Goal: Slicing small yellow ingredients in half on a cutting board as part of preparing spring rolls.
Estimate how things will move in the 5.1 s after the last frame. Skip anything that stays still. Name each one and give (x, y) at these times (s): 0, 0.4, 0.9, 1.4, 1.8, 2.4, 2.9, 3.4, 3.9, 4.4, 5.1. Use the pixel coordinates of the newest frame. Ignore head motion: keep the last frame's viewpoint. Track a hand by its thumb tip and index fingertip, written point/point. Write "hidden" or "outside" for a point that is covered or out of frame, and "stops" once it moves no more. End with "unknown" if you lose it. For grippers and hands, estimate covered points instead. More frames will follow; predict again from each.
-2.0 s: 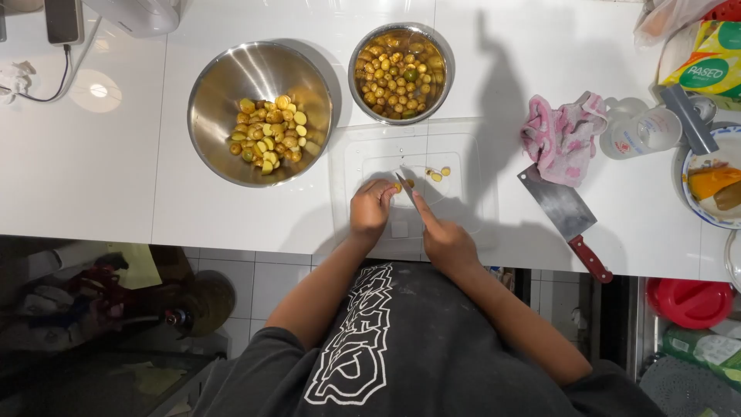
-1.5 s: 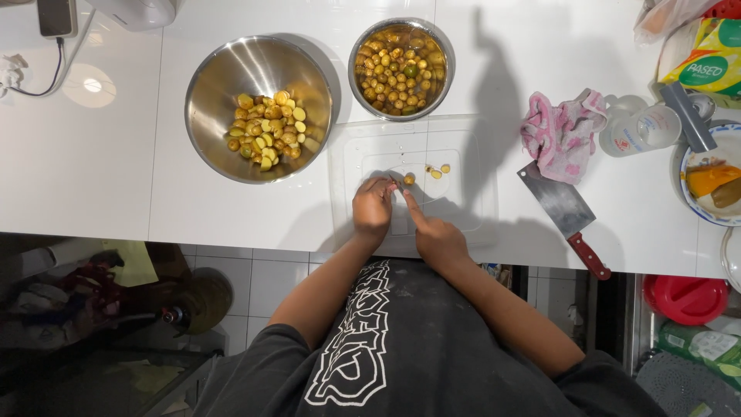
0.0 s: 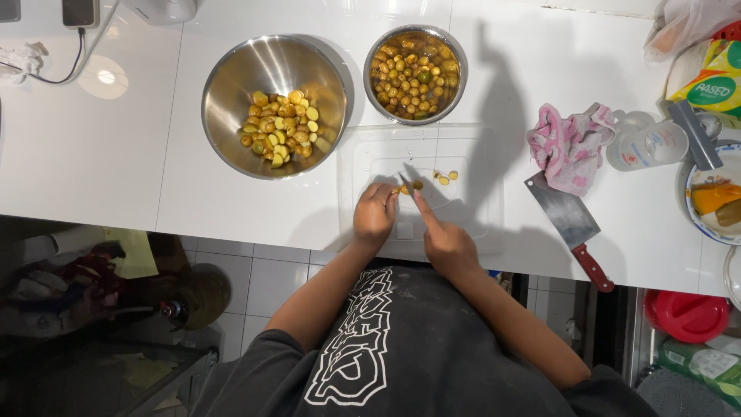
small kitchen knife with wooden handle: (415, 198) (474, 211) (503, 220) (525, 231) (522, 246) (512, 229) (501, 224) (444, 208) (437, 203) (426, 194) (435, 202)
small yellow potato: (402, 189) (417, 179) (270, 124) hidden hidden hidden hidden hidden hidden hidden hidden
small greenish potato: (435, 71) (435, 71) (435, 71) (434, 76) (432, 79) (431, 84) (447, 116) (438, 183) (446, 172) (443, 173) (440, 182)
left hand: (397, 192)/(397, 190) (423, 189)/(421, 182) (298, 127)/(280, 107) (398, 107)/(439, 98) (403, 101)/(421, 106) (425, 96)/(432, 94) (431, 135)/(430, 115) (424, 195)/(422, 188) (425, 187)/(421, 192) (424, 187)/(420, 191) (415, 192)/(409, 193)
right hand: (432, 231)/(417, 195) (482, 236)/(477, 198) (503, 241)/(509, 203) (521, 251)/(536, 214) (519, 264)/(535, 228) (512, 251)/(524, 212) (505, 242)/(511, 207) (456, 232)/(448, 194) (448, 235)/(436, 199) (441, 227)/(426, 192) (450, 232)/(439, 196)

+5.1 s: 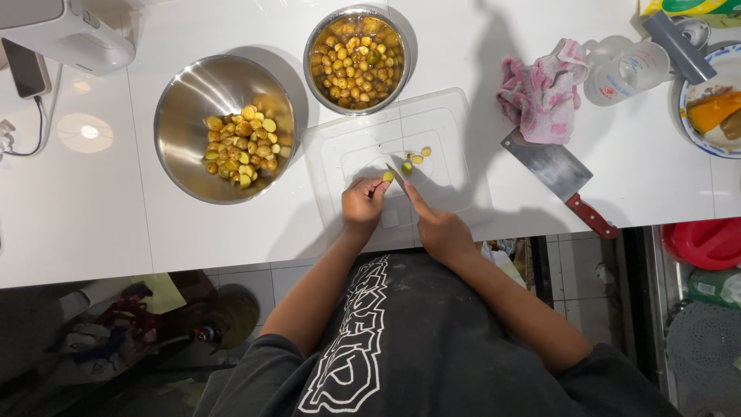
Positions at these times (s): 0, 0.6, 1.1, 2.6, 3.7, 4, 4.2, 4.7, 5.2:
small kitchen knife with wooden handle: (406, 189) (398, 192) (403, 189) (482, 179) (660, 312) (697, 390) outside outside (727, 364)
small greenish potato: (388, 176) (385, 180) (384, 178) (217, 145) hidden hidden hidden hidden hidden
bunch of potato trimmings: (418, 156) (418, 156) (418, 156) (418, 156) (446, 164) (575, 296) hidden hidden hidden
left hand: (389, 182)/(384, 183) (386, 182)/(382, 184) (385, 180)/(381, 178) (241, 149)/(216, 131) (456, 164)/(446, 174) (577, 279)/(567, 280) (552, 287)/(566, 292) (597, 321)/(612, 329) (429, 130)/(438, 118)
right hand: (429, 216)/(408, 182) (418, 211)/(390, 185) (425, 215)/(404, 182) (485, 200)/(490, 158) (651, 321)/(694, 303) (689, 392)/outside outside outside (717, 338)/(696, 341)

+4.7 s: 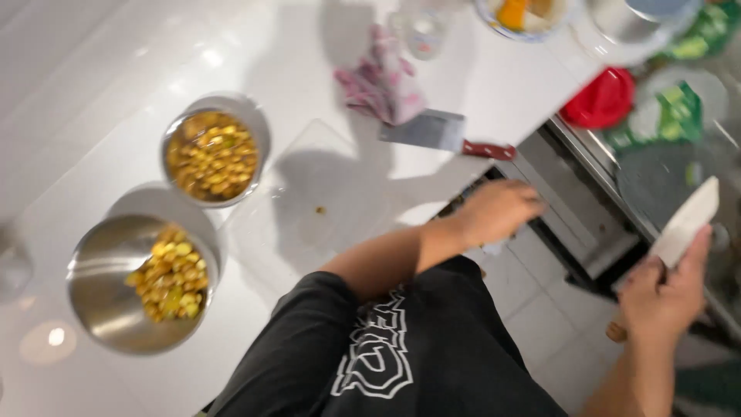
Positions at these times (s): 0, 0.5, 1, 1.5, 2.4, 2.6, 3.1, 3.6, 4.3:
small kitchen knife with wooden handle: (669, 249) (630, 178) (519, 93) (414, 144) (316, 257) (313, 251) (307, 240) (301, 234) (331, 214)
small greenish potato: (202, 136) (202, 136) (209, 151) (218, 170) (300, 229) (295, 230) stops
left hand: (521, 215)/(535, 213) (275, 167)/(275, 153) (197, 145)/(205, 141) (208, 196)/(199, 173) (300, 236)/(292, 228) (296, 236)/(288, 231) (293, 230)/(293, 234) (290, 232)/(290, 235) (307, 237)/(279, 218)
right hand: (660, 263)/(708, 232) (611, 163)/(599, 176) (519, 117)/(532, 59) (421, 163)/(409, 113) (326, 269)/(302, 237) (331, 264)/(301, 236) (339, 248)/(298, 237) (332, 241)/(293, 233) (346, 224)/(319, 193)

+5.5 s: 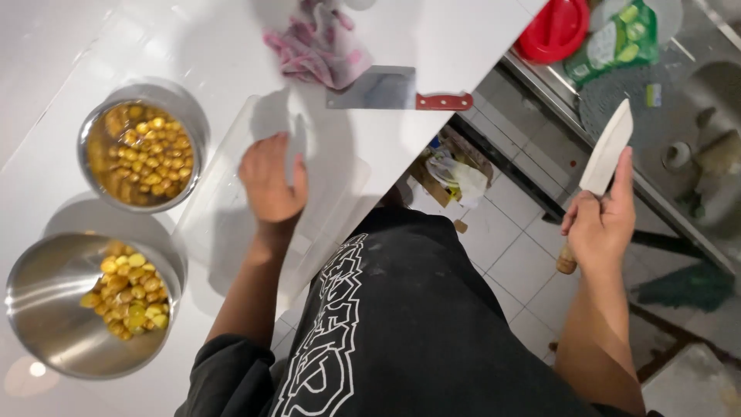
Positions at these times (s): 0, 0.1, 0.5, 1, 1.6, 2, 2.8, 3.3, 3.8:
small kitchen knife with wooden handle: (595, 183) (578, 158) (482, 116) (486, 123) (310, 202) (281, 223) (273, 227) (282, 229) (289, 206)
small yellow potato: hidden hidden hidden hidden (239, 223) (255, 223) (258, 223) (254, 226) (247, 223)
left hand: (297, 158)/(285, 136) (205, 179)/(188, 167) (147, 198)/(135, 183) (176, 160)/(183, 145) (243, 223)/(227, 219) (260, 224)/(257, 223) (259, 219)/(263, 221) (257, 227)/(244, 222) (242, 225)/(240, 210)
right hand: (588, 196)/(628, 151) (572, 174)/(612, 121) (484, 130)/(482, 60) (484, 142)/(504, 77) (329, 212)/(292, 181) (315, 227)/(274, 220) (308, 230)/(264, 224) (302, 231)/(263, 220) (316, 214)/(279, 207)

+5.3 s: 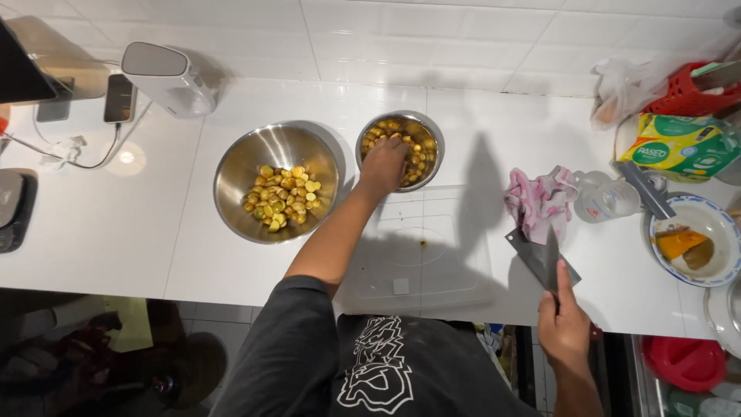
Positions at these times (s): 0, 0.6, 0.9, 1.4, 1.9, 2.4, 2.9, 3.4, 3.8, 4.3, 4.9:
small kitchen knife with wooden handle: (552, 280) (523, 289) (455, 266) (429, 266) (430, 271) (423, 272) (417, 265) (430, 265) (473, 270) (550, 291) outside
small yellow potato: hidden (417, 170) (405, 231) (406, 242) (405, 245) (406, 249) (406, 248) (396, 250) (285, 202) hidden hidden
cut potato end piece: hidden hidden hidden hidden hidden hidden hidden (411, 245) (411, 245) (415, 245) (559, 340)
left hand: (399, 162)/(402, 157) (414, 177)/(418, 159) (405, 234)/(405, 228) (408, 242)/(407, 240) (406, 249)/(405, 244) (404, 250)/(405, 252) (404, 249)/(404, 254) (393, 251)/(393, 249) (303, 207)/(291, 197) (414, 249)/(413, 239) (560, 356)/(580, 322)
right hand: (550, 296)/(564, 262) (523, 303)/(531, 271) (464, 277)/(455, 248) (443, 285)/(427, 255) (443, 291)/(429, 261) (437, 297)/(423, 265) (428, 289)/(414, 257) (444, 293)/(430, 259) (478, 289)/(478, 253) (549, 303)/(565, 270) outside

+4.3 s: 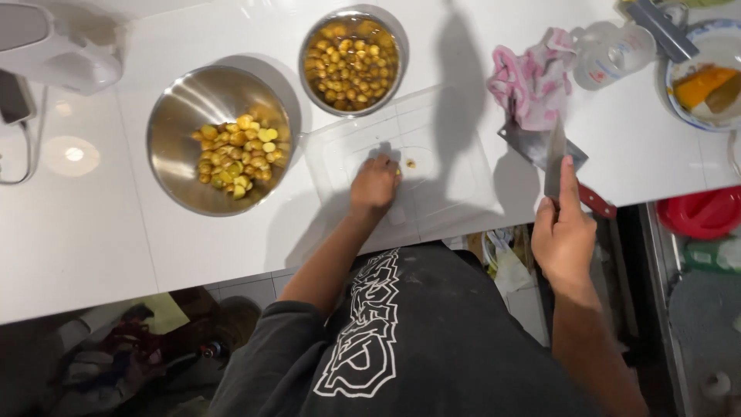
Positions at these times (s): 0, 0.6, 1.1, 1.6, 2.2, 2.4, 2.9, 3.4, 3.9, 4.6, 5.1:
small kitchen knife with wooden handle: (555, 189) (707, 305) (700, 256) (674, 244) (675, 261) (669, 254) (643, 237) (610, 215) (508, 198) (466, 200) (411, 190)
cut potato end piece: (397, 171) (571, 234) hidden hidden hidden hidden hidden hidden hidden hidden hidden
handful of small yellow potatoes: hidden hidden hidden hidden (350, 81) (344, 65) (392, 139) (409, 159) stops
small yellow potato: hidden hidden hidden hidden hidden hidden hidden hidden (393, 178) (378, 181) (375, 194)
left hand: (398, 176)/(395, 166) (574, 250)/(592, 209) (338, 86)/(329, 59) (339, 115)/(357, 89) (345, 100)/(358, 89) (350, 85)/(354, 70) (390, 143)/(394, 142) (388, 184)/(413, 148) (379, 178)/(404, 157) (383, 187)/(378, 173) (383, 196)/(374, 189)
right hand: (555, 203)/(570, 160) (690, 313)/outside (693, 267)/outside (666, 250)/(717, 218) (668, 271)/(722, 242) (662, 265)/(716, 234) (639, 246)/(683, 214) (605, 226)/(638, 189) (513, 216)/(516, 174) (476, 215)/(463, 180) (433, 212)/(406, 185)

